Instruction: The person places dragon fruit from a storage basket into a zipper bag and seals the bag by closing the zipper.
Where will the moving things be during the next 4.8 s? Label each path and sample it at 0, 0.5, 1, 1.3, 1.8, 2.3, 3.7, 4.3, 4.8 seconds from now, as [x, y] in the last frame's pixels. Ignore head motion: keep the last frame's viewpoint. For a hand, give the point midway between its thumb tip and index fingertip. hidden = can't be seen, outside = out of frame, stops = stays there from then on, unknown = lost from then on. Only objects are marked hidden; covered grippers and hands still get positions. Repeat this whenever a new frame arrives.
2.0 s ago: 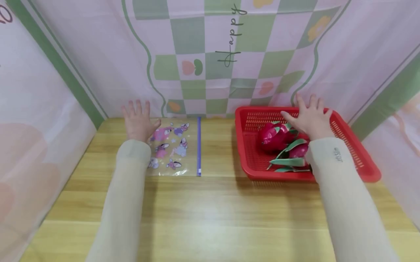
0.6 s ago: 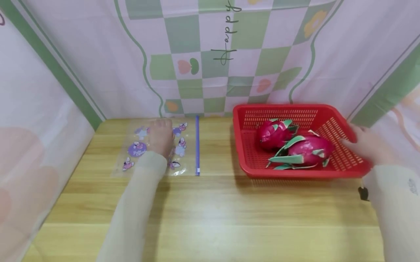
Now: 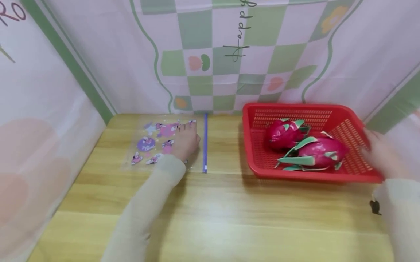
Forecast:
left hand: [204, 130] [210, 137] [215, 147] [214, 145] [215, 143] [210, 142] [203, 136] stops

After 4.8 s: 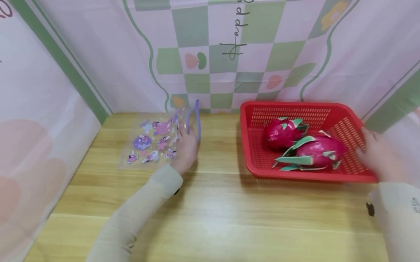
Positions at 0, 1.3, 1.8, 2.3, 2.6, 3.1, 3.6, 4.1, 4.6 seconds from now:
left hand: [200, 134] [205, 134] [205, 132] [204, 134] stops
right hand: [370, 136] [368, 135] [349, 145] [334, 147] [328, 147] [325, 146] [326, 147] [331, 148] [335, 146]

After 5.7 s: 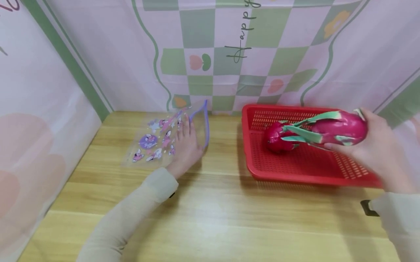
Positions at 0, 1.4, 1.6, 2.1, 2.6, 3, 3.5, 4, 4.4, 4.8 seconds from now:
clear zipper bag with purple cartoon print: [167, 136] [170, 135] [170, 135] [170, 135] [175, 135] [176, 134] [179, 134] [181, 138] stops
dragon fruit with long green leaves: [338, 129] [263, 115] [254, 117] [237, 120] [226, 126] [223, 124] [219, 126] [217, 130] [215, 129] [211, 128]
left hand: [205, 133] [204, 132] [204, 132] [207, 131] [213, 131] [215, 132] [219, 131] [219, 131] [220, 133] [215, 133]
right hand: [347, 130] [276, 111] [268, 112] [250, 116] [242, 124] [238, 121] [233, 125] [230, 130] [227, 130] [222, 128]

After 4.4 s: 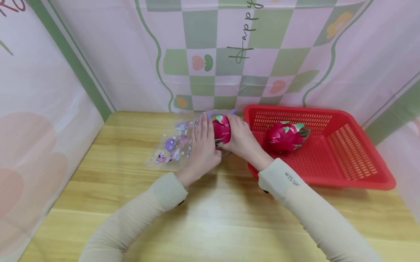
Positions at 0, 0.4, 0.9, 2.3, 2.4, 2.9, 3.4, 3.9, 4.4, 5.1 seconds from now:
dragon fruit with long green leaves: [217, 130] [213, 129] [210, 129] [205, 130] [204, 130] [205, 128] [201, 134] [201, 134] [201, 134] [195, 132]
left hand: [222, 133] [217, 134] [214, 133] [213, 131] [213, 130] [212, 133] [210, 134] [210, 133] [210, 133] [206, 139]
right hand: [229, 131] [224, 129] [221, 129] [214, 130] [215, 129] [216, 127] [218, 127] [215, 134] [212, 136] [211, 131]

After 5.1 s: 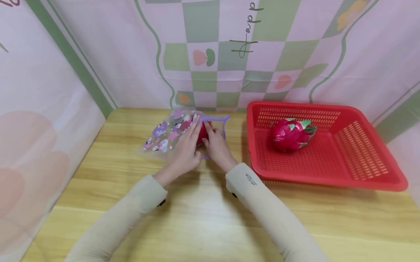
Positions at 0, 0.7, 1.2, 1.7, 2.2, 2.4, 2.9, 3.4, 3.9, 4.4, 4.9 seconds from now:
dragon fruit with short green leaves: [291, 135] [291, 135] [291, 135] [291, 135] [291, 135] [291, 135] [291, 135] [291, 135] [289, 136] [287, 136] [283, 136]
right hand: [213, 129] [213, 129] [218, 129] [239, 127] [296, 114] [309, 119] [307, 129] [305, 130] [300, 133] [302, 134] [298, 134]

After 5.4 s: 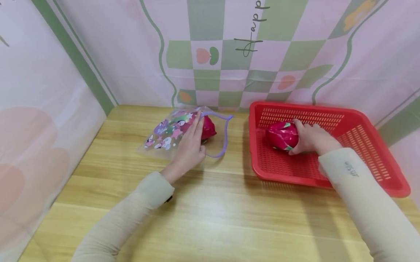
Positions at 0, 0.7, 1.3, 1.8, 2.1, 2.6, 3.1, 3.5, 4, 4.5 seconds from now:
dragon fruit with short green leaves: [284, 136] [280, 134] [278, 133] [282, 122] [291, 113] [285, 106] [257, 114] [241, 121] [227, 131] [222, 130]
right hand: [300, 137] [295, 134] [288, 132] [294, 123] [302, 115] [297, 109] [272, 117] [255, 124] [239, 133] [234, 130]

